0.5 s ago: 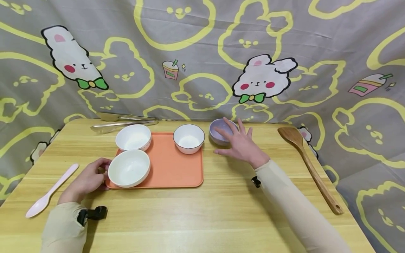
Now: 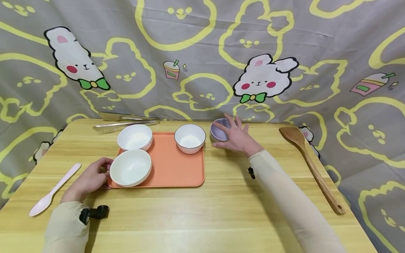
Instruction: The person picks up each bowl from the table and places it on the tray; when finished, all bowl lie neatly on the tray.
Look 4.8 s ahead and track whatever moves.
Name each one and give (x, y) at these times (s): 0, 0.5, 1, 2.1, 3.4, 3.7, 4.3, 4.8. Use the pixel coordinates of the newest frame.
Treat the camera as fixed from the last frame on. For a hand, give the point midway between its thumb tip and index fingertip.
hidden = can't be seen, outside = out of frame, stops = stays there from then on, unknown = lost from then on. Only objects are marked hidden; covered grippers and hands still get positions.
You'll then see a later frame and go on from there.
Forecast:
small purple bowl: (224, 131) (224, 131) (224, 130) (235, 142) (229, 159) (224, 163) (213, 167) (195, 170)
right hand: (214, 134) (211, 132) (213, 131) (225, 144) (219, 165) (214, 170) (202, 176) (185, 180)

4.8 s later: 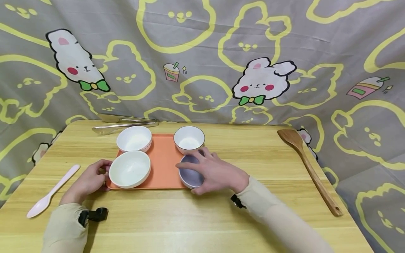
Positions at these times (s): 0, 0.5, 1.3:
small purple bowl: (194, 171) (187, 171) (184, 171)
right hand: (184, 181) (177, 181) (174, 180)

